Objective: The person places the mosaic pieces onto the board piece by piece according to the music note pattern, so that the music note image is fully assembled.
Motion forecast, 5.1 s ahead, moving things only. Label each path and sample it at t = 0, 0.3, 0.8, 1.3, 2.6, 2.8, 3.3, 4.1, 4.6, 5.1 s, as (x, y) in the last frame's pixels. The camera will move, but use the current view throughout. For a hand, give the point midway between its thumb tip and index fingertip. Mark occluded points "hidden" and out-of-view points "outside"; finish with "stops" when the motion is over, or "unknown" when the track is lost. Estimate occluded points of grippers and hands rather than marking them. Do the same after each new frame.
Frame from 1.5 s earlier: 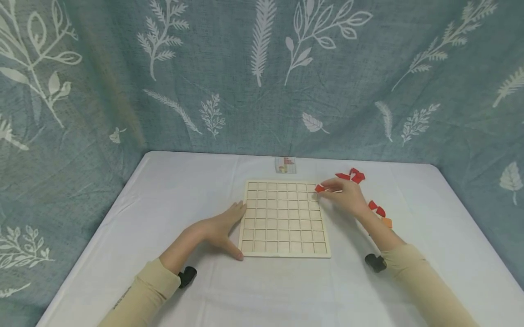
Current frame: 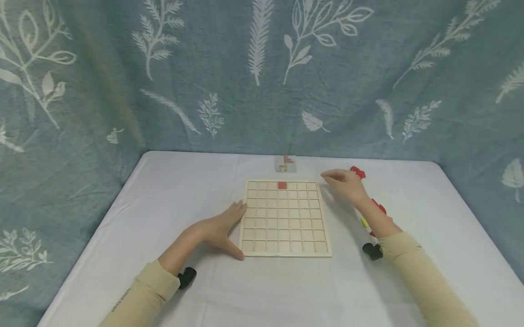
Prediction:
red triangle tile: (352, 171) (352, 171) (352, 171) (352, 171) (332, 172) (315, 177) (293, 185) stops
right hand: (312, 176) (340, 180) (355, 192) (351, 188) (323, 169) (306, 174) (285, 182) (282, 184) (282, 183) (318, 177)

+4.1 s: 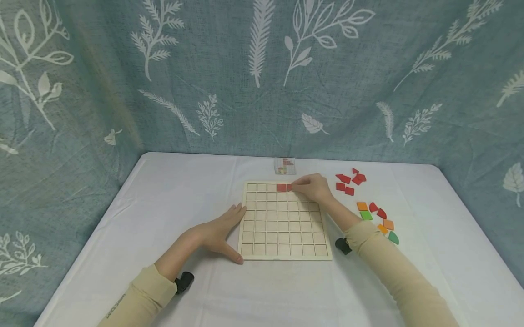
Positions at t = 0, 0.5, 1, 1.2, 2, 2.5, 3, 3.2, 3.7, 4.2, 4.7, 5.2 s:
red square tile: (350, 191) (350, 191) (350, 191) (350, 191) (348, 190) (332, 185) (292, 191) (285, 194) stops
right hand: (281, 186) (282, 185) (318, 180) (332, 182) (337, 188) (322, 185) (283, 190) (275, 195) (272, 196) (284, 187) (322, 179) (328, 184)

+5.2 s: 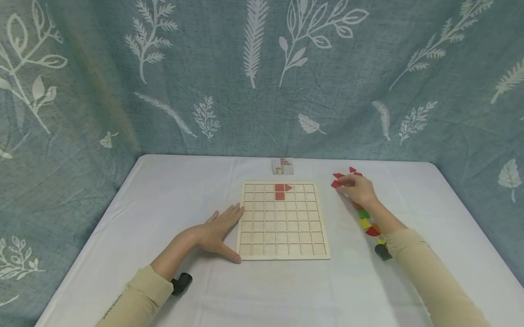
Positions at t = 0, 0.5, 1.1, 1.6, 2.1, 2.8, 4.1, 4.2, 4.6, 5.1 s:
red square tile: (336, 184) (326, 183) (295, 193) (290, 196) stops
red triangle tile: (337, 175) (337, 175) (337, 175) (337, 175) (337, 175) (336, 174) (317, 179) (311, 182) (301, 193) (299, 195)
right hand: (326, 183) (316, 183) (285, 193) (280, 194) (282, 193) (323, 174) (305, 181) (300, 184) (287, 194) (287, 194)

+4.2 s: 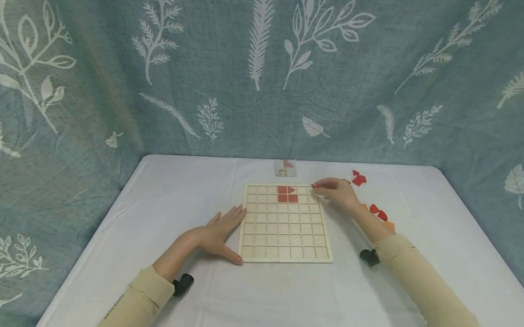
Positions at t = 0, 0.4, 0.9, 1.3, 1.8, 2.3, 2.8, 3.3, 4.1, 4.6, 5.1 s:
red triangle tile: (314, 185) (303, 196) stops
red square tile: (346, 182) (346, 182) (346, 182) (346, 182) (345, 183) (345, 183) (341, 182) (319, 187) (287, 207) (282, 208) (282, 208)
right hand: (303, 187) (290, 197) (290, 197) (289, 196) (316, 182) (334, 182) (330, 182) (309, 188) (277, 207) stops

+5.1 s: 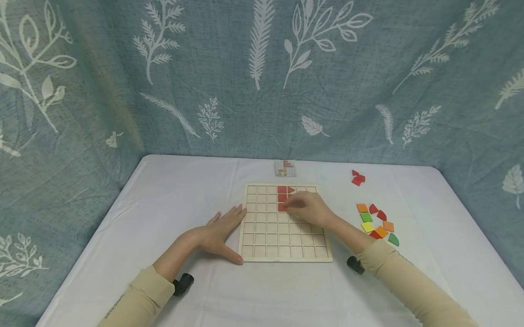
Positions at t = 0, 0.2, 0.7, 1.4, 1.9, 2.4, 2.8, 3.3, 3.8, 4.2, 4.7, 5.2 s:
red square tile: (361, 178) (361, 178) (361, 178) (361, 178) (352, 176) (320, 189) (297, 206) stops
right hand: (275, 206) (280, 201) (331, 176) (349, 177) (341, 176) (307, 190) (287, 205) (283, 206) (287, 201) (323, 179) (343, 178) (342, 180)

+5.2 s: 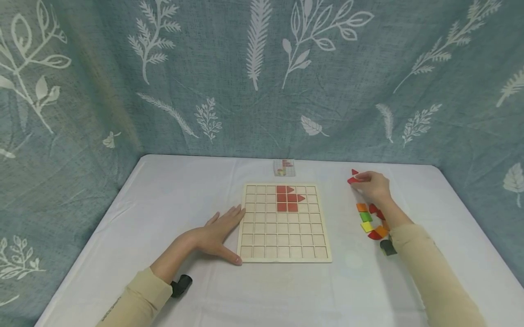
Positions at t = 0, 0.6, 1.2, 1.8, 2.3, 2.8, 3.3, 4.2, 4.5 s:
red square tile: (353, 181) (322, 187) (306, 207) stops
red triangle tile: (355, 172) (355, 172) (355, 172) (355, 172) (355, 172) (354, 171) (353, 171) (322, 194) (314, 206)
right hand: (341, 180) (312, 188) (295, 205) (293, 205) (318, 180) (343, 171) (341, 174) (309, 195) (302, 206)

